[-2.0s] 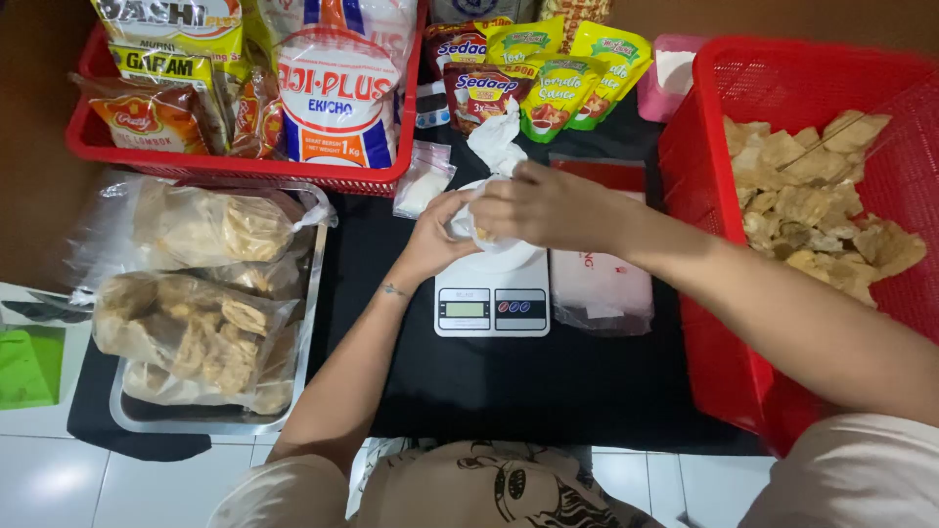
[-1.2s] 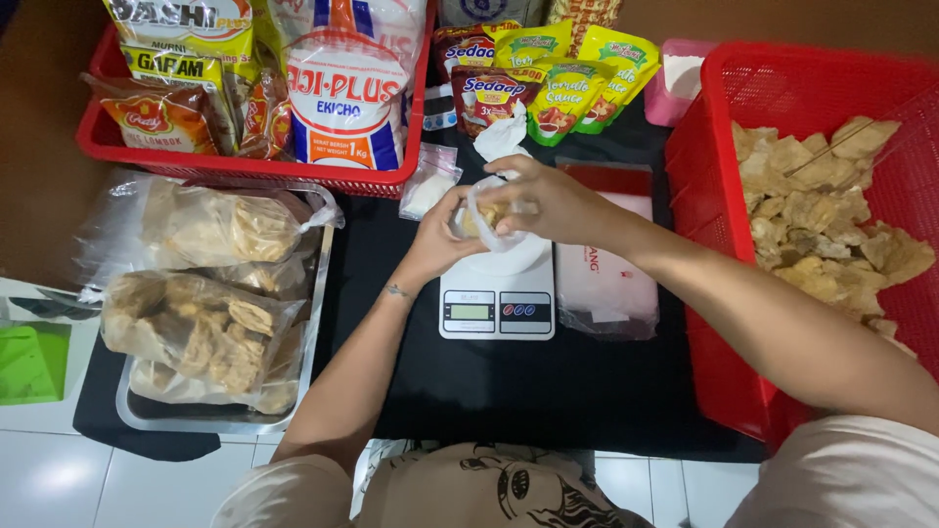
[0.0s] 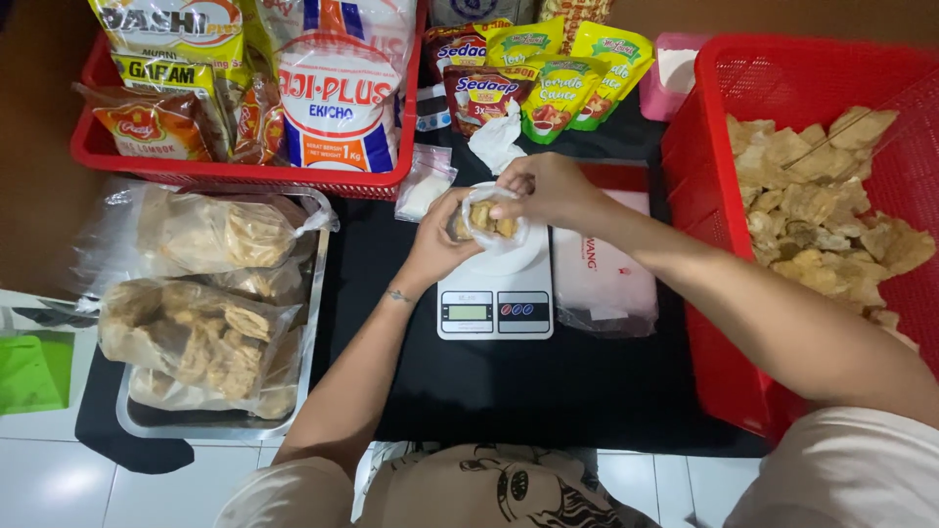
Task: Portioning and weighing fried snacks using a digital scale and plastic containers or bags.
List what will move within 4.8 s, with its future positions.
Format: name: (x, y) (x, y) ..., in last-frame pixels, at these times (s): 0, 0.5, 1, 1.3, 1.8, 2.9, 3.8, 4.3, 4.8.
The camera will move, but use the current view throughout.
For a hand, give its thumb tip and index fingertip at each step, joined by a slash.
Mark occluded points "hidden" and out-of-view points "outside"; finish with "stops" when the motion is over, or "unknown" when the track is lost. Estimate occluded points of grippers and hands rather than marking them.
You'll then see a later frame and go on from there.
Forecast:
right hand: (489, 216)/(500, 189) (526, 209)/(528, 187) (522, 200)/(518, 185) (526, 205)/(525, 188) (522, 212)/(525, 190) (525, 199)/(531, 184) (534, 189)/(535, 160) unknown

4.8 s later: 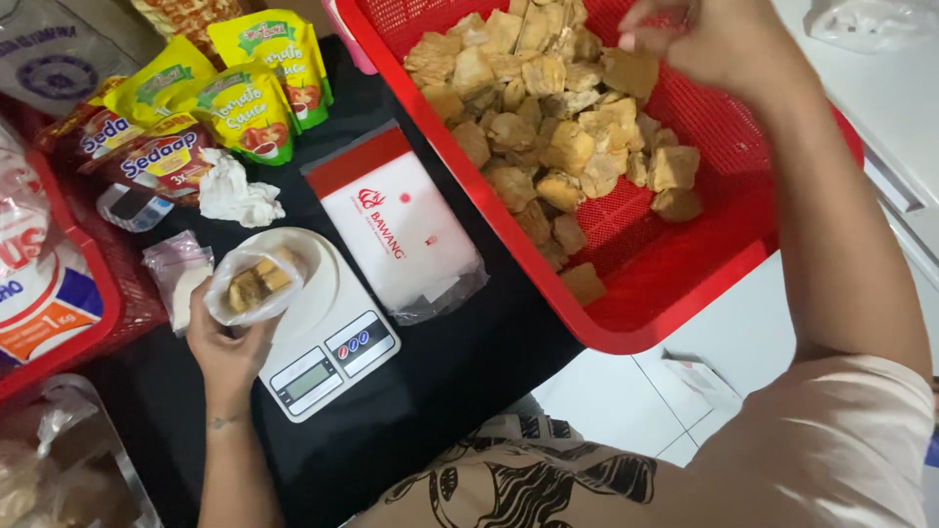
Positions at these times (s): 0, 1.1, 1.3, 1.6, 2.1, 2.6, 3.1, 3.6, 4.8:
square fried tofu piece: (612, 122) (594, 114) (593, 97) (588, 66) (450, 63) (260, 128) (213, 171) (190, 193) (212, 290)
left hand: (277, 303)/(231, 275) (280, 305)/(235, 277) (279, 305)/(233, 278) (279, 307)/(233, 277) (281, 308)/(232, 276) (287, 307)/(240, 273) (282, 305)/(235, 270) (281, 305)/(237, 272) (277, 306)/(210, 282)
right hand: (627, 51)/(621, 52) (598, 127)/(613, 110) (600, 100)/(618, 95) (601, 71)/(615, 63) (475, 60)/(488, 48) (295, 120)/(300, 92) (251, 157)/(239, 123) (226, 181)/(216, 151) (235, 281)/(241, 256)

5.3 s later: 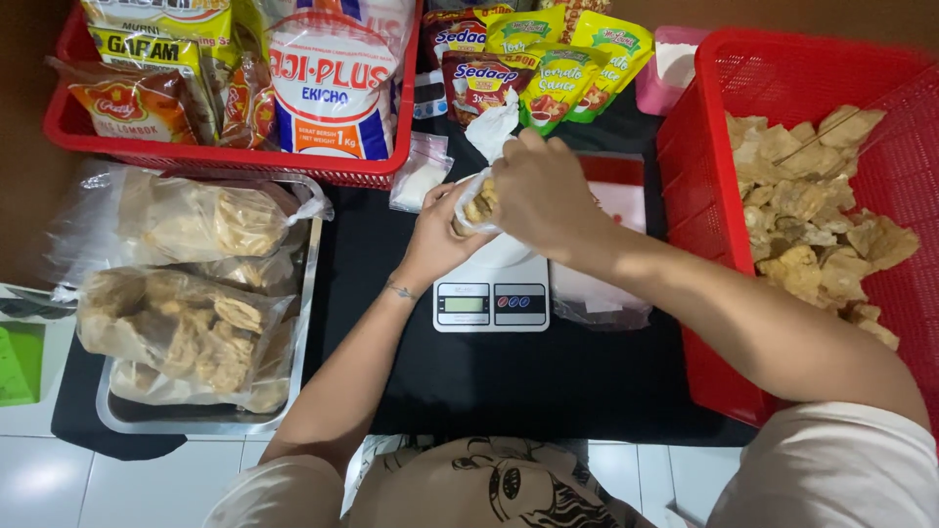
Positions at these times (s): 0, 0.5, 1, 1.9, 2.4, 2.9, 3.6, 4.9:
small clear plastic bag: (474, 205) (484, 204) (485, 207) (488, 208) (500, 197) (509, 186) (513, 200) (507, 205)
square fried tofu piece: (487, 198) (492, 202) (492, 206) (494, 209) (507, 192) (516, 186) (521, 197) (516, 204)
left hand: (499, 233)/(481, 180) (497, 232)/(482, 177) (496, 234)/(484, 178) (499, 234)/(492, 174) (487, 221)/(476, 163) (466, 183)/(478, 180) (477, 195)/(472, 180) (488, 220)/(472, 156)
right hand: (493, 206)/(505, 181) (493, 205)/(507, 178) (489, 201)/(493, 174) (487, 196)/(502, 185) (525, 172)/(517, 165) (549, 185)/(536, 152) (549, 195)/(553, 163) (543, 203)/(513, 197)

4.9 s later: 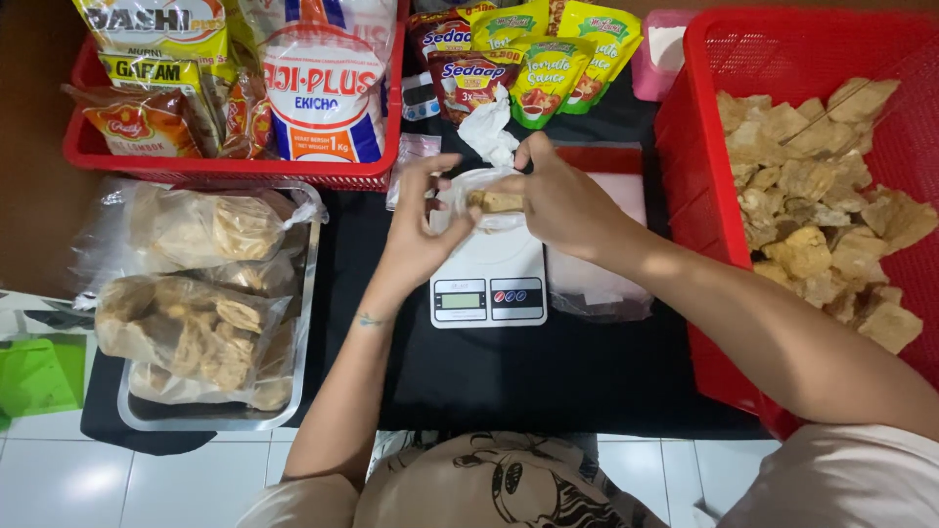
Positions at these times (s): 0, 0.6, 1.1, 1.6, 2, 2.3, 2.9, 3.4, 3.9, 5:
flat fried tofu piece: hidden hidden hidden (909, 327) (909, 327) (909, 327) (897, 336) (927, 334) outside (669, 110)
left hand: (473, 218)/(453, 157) (507, 248)/(484, 182) (502, 237)/(485, 187) (495, 235)/(479, 187) (502, 230)/(481, 187) (503, 232)/(482, 185) (504, 231)/(485, 185) (501, 232)/(487, 184) (499, 231)/(479, 187) (492, 231)/(471, 185)
right hand: (527, 199)/(498, 195) (526, 204)/(481, 184) (677, 108)/(659, 75) outside outside (914, 315)/(897, 292) (912, 329)/(899, 311) (927, 345)/outside outside (706, 120)/(714, 94)

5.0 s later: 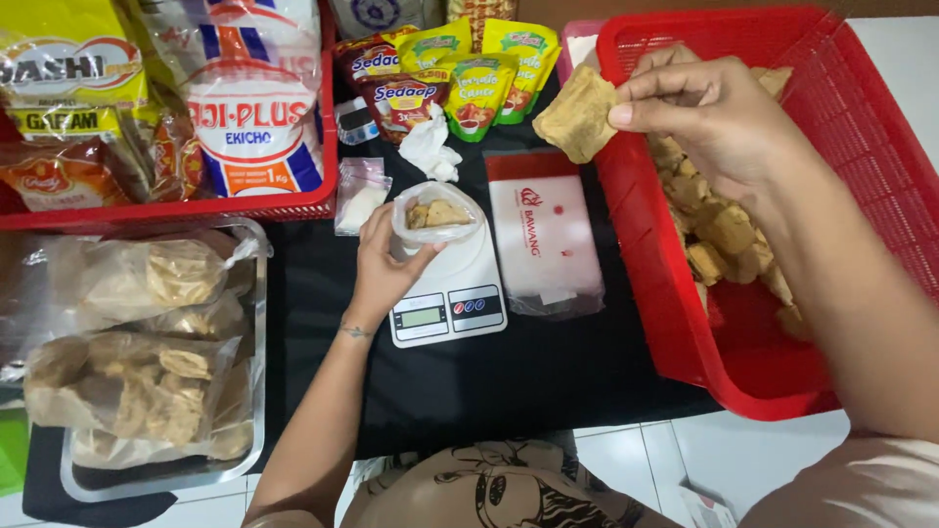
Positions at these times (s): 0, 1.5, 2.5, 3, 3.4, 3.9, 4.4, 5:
flat fried tofu piece: (578, 114) (464, 161) (419, 215) (422, 215) (430, 214) (440, 220) (443, 228) (441, 218)
left hand: (440, 245)/(413, 202) (431, 242)/(404, 201) (443, 256)/(416, 206) (449, 263)/(416, 203) (446, 256)/(413, 201) (444, 247)/(417, 204) stops
right hand: (613, 120)/(617, 96) (488, 165)/(496, 144) (437, 212)/(451, 200) (444, 211)/(450, 197) (451, 210)/(452, 185) (451, 201)/(458, 200) (455, 211)/(454, 210) (460, 198)/(449, 202)

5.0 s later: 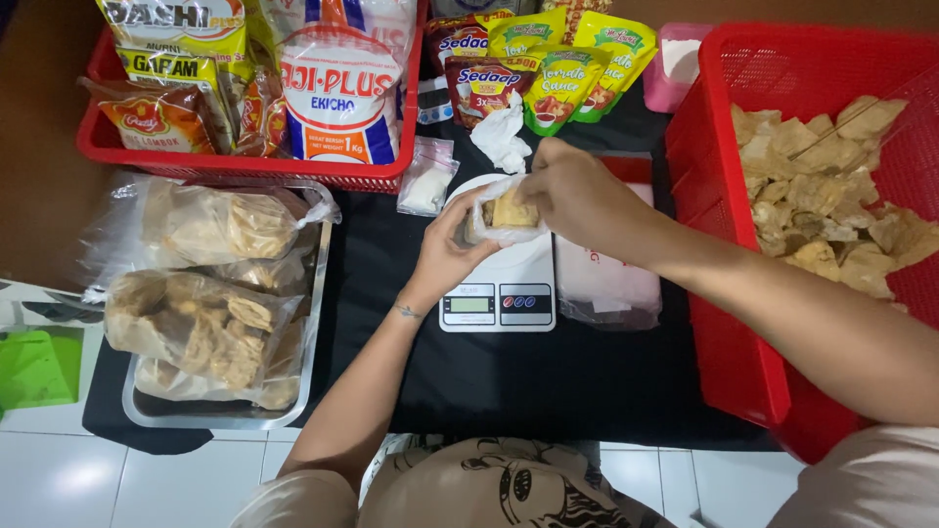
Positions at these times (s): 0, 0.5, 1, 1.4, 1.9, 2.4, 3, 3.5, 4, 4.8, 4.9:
small fried tofu piece: hidden hidden hidden hidden hidden hidden (924, 320) (924, 320) (917, 304) outside outside
left hand: (510, 240)/(492, 191) (508, 233)/(501, 197) (500, 235)/(490, 193) (497, 230)/(489, 189) (507, 251)/(490, 192) (498, 249)/(487, 210) (497, 244)/(486, 202) stops
right hand: (535, 192)/(523, 194) (533, 211)/(511, 199) (526, 214)/(504, 202) (532, 219)/(500, 206) (553, 223)/(490, 213) (752, 167)/(726, 123) outside (873, 302)/outside (891, 299)/(931, 338) outside outside

